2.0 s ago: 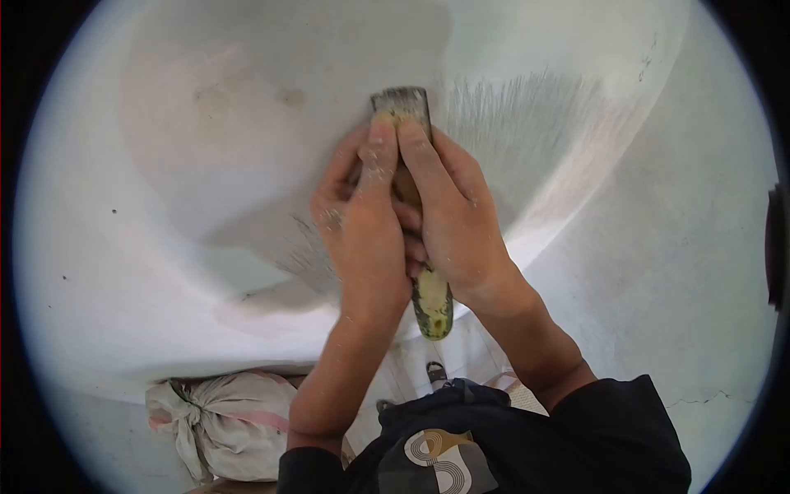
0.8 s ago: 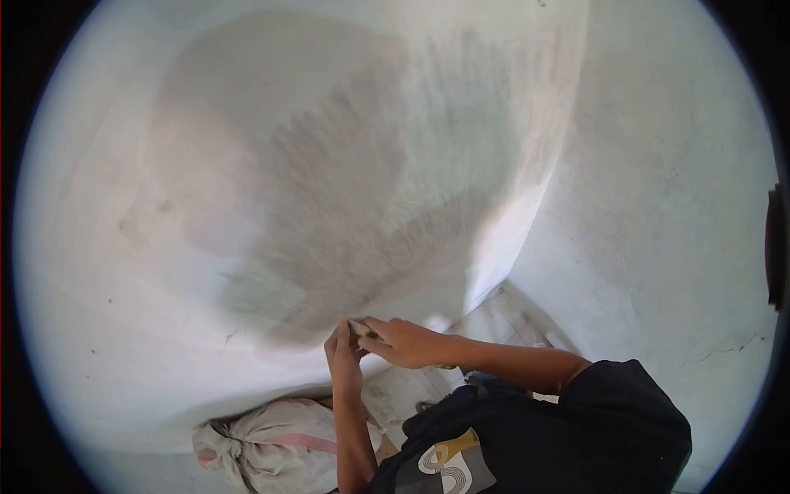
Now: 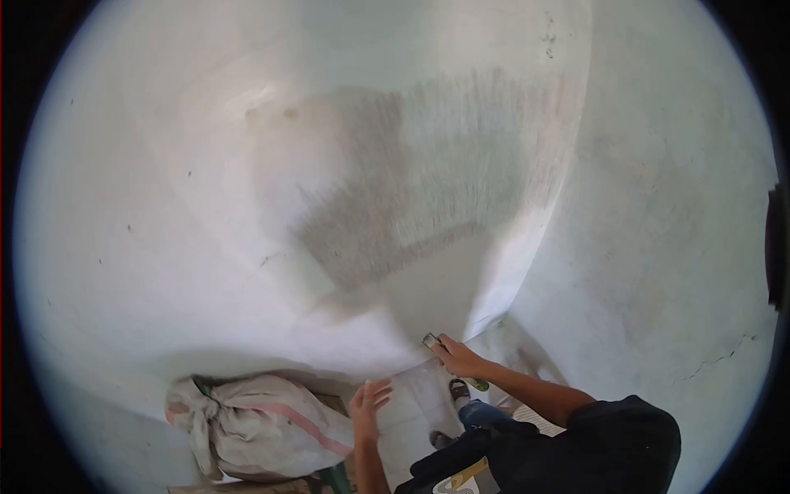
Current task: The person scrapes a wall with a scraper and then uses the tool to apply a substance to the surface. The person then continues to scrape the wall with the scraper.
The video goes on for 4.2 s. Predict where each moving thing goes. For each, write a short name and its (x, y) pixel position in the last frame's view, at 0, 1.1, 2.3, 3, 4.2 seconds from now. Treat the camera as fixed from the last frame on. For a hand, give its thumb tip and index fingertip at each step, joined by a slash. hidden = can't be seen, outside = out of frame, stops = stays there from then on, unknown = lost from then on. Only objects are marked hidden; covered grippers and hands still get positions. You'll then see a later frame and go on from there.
metal scraper with yellow-green handle: (453, 361) (390, 211) (350, 226) (347, 211) (351, 204)
left hand: (366, 384)/(381, 383) (381, 236)/(406, 242) (356, 252)/(369, 256) (362, 248)/(373, 253) (361, 228)/(372, 227)
right hand: (434, 346)/(438, 348) (402, 193)/(397, 202) (332, 240)/(318, 237) (324, 240)/(328, 223) (321, 233)/(336, 212)

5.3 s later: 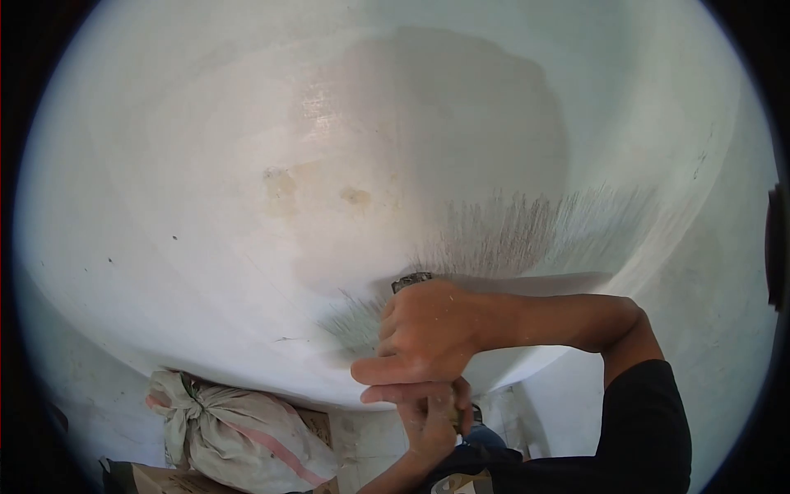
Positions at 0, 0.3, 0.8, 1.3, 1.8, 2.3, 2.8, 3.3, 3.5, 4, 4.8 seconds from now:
metal scraper with yellow-green handle: (430, 342) (419, 320) (422, 311) (432, 311) (456, 305) (472, 307) (475, 329) (463, 303) (475, 319) (483, 301) (434, 293)
left hand: (434, 380)/(444, 367) (423, 364)/(436, 353) (432, 359)/(445, 353) (435, 365)/(453, 367) (464, 370)/(485, 365) (474, 360)/(488, 361) (478, 368)/(494, 374) (463, 360)/(474, 355) (477, 362)/(484, 351) (491, 345)/(508, 350) (442, 351)/(457, 346)
right hand: (376, 396)/(402, 365) (356, 385)/(386, 351) (360, 381)/(390, 347) (356, 376)/(395, 338) (392, 377)/(430, 341) (404, 375)/(445, 338) (414, 383)/(446, 346) (402, 372)/(433, 334) (421, 376)/(454, 339) (427, 373)/(459, 328) (371, 381)/(409, 333)

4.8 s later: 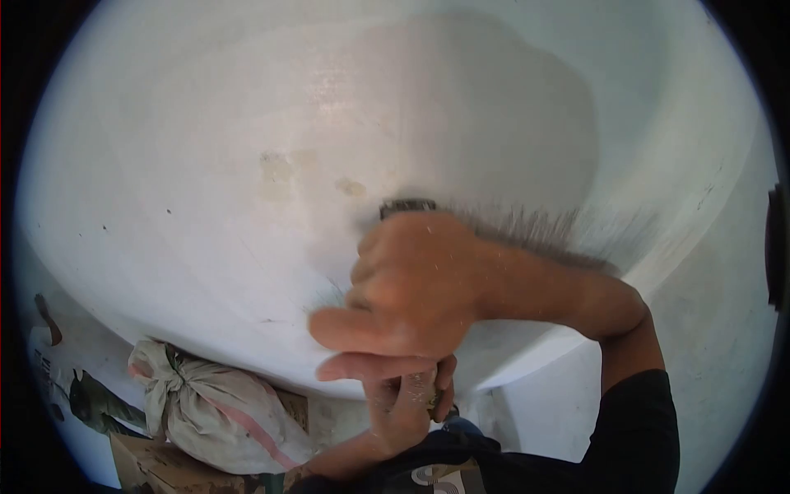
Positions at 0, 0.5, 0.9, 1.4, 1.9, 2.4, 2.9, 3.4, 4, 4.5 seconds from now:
metal scraper with yellow-green handle: (420, 294) (403, 306) (399, 345) (378, 339) (383, 305) (407, 304) (408, 316) (400, 321) (386, 337) (381, 340)
left hand: (422, 354)/(438, 350) (408, 360)/(424, 349) (405, 379)/(423, 366) (387, 382)/(408, 368) (383, 361)/(399, 361) (412, 374)/(424, 367) (407, 372)/(422, 376) (396, 368)/(415, 375) (385, 375)/(404, 372) (384, 378)/(403, 376)
right hand: (346, 377)/(389, 333) (333, 379)/(372, 338) (322, 392)/(361, 361) (306, 378)/(350, 349) (305, 360)/(350, 328) (332, 375)/(371, 339) (341, 387)/(380, 349) (329, 368)/(369, 339) (322, 375)/(363, 345) (309, 368)/(351, 341)

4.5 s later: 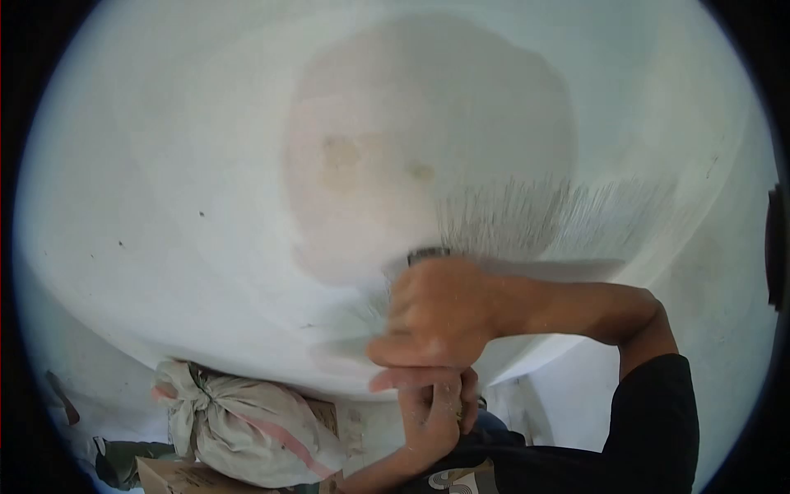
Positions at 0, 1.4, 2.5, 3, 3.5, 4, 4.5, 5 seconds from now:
metal scraper with yellow-green handle: (443, 327) (432, 329) (448, 324) (450, 333) (437, 346) (439, 329) (449, 314) (463, 321)
left hand: (449, 366)/(462, 363) (432, 367)/(443, 359) (455, 368)/(462, 368) (454, 365)/(463, 365) (439, 378)/(448, 371) (442, 378)/(454, 373) (452, 373)/(458, 362) (457, 363)/(477, 378)
right hand: (373, 365)/(417, 330) (382, 379)/(417, 346) (396, 377)/(429, 343) (407, 377)/(435, 348) (391, 385)/(420, 358) (389, 378)/(416, 346) (401, 377)/(429, 344) (414, 377)/(441, 340)

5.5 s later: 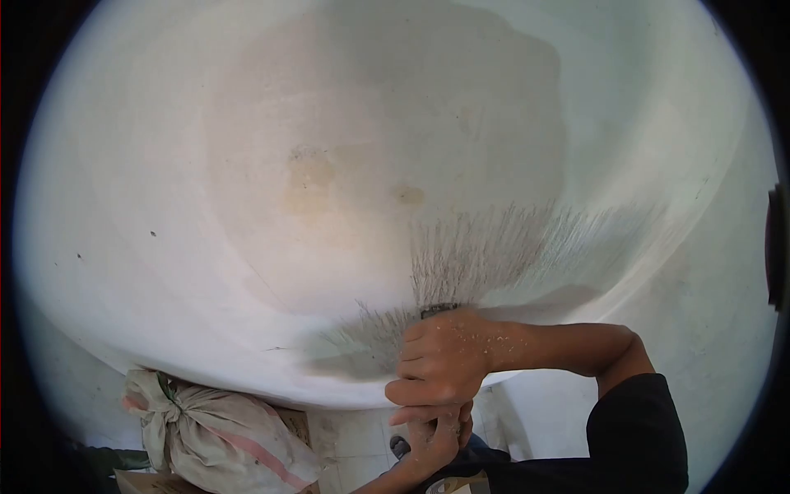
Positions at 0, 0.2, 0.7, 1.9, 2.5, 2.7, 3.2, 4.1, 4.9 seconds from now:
metal scraper with yellow-green handle: (449, 363) (428, 363) (406, 348) (412, 370) (418, 381) (409, 380) (391, 356) (388, 370) (391, 365)
left hand: (455, 400)/(460, 395) (440, 408)/(443, 395) (416, 407)/(426, 403) (417, 410)/(427, 404) (418, 404)/(435, 406) (414, 412)/(429, 417) (401, 409)/(415, 402) (392, 407)/(408, 408) (396, 398)/(412, 394)
right hand: (401, 410)/(427, 383) (372, 426)/(402, 392) (351, 426)/(382, 388) (350, 423)/(388, 387) (346, 427)/(387, 388) (349, 429)/(388, 395) (328, 423)/(369, 390) (334, 428)/(368, 396) (335, 432)/(366, 390)

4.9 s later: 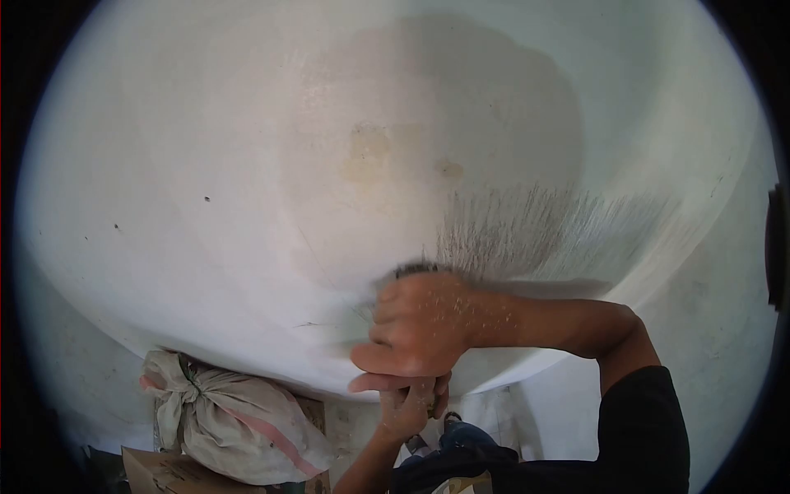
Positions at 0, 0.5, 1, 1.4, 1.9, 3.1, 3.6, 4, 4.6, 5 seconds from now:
metal scraper with yellow-green handle: (423, 331) (427, 339) (427, 347) (426, 323) (430, 317) (449, 332) (421, 336) (433, 400) (423, 449) (499, 492)
left hand: (425, 366)/(440, 367) (432, 378)/(445, 374) (427, 375)/(442, 382) (433, 368)/(443, 359) (436, 357)/(452, 353) (452, 367)/(464, 362) (424, 371)/(441, 382) (431, 415)/(436, 428) (434, 465)/(430, 459) outside
right hand: (366, 394)/(399, 353) (372, 394)/(405, 357) (368, 390)/(402, 361) (357, 382)/(403, 346) (365, 379)/(404, 343) (373, 379)/(431, 341) (345, 381)/(401, 346) (391, 418)/(418, 400) (480, 444)/(482, 426) (533, 482)/(527, 481)

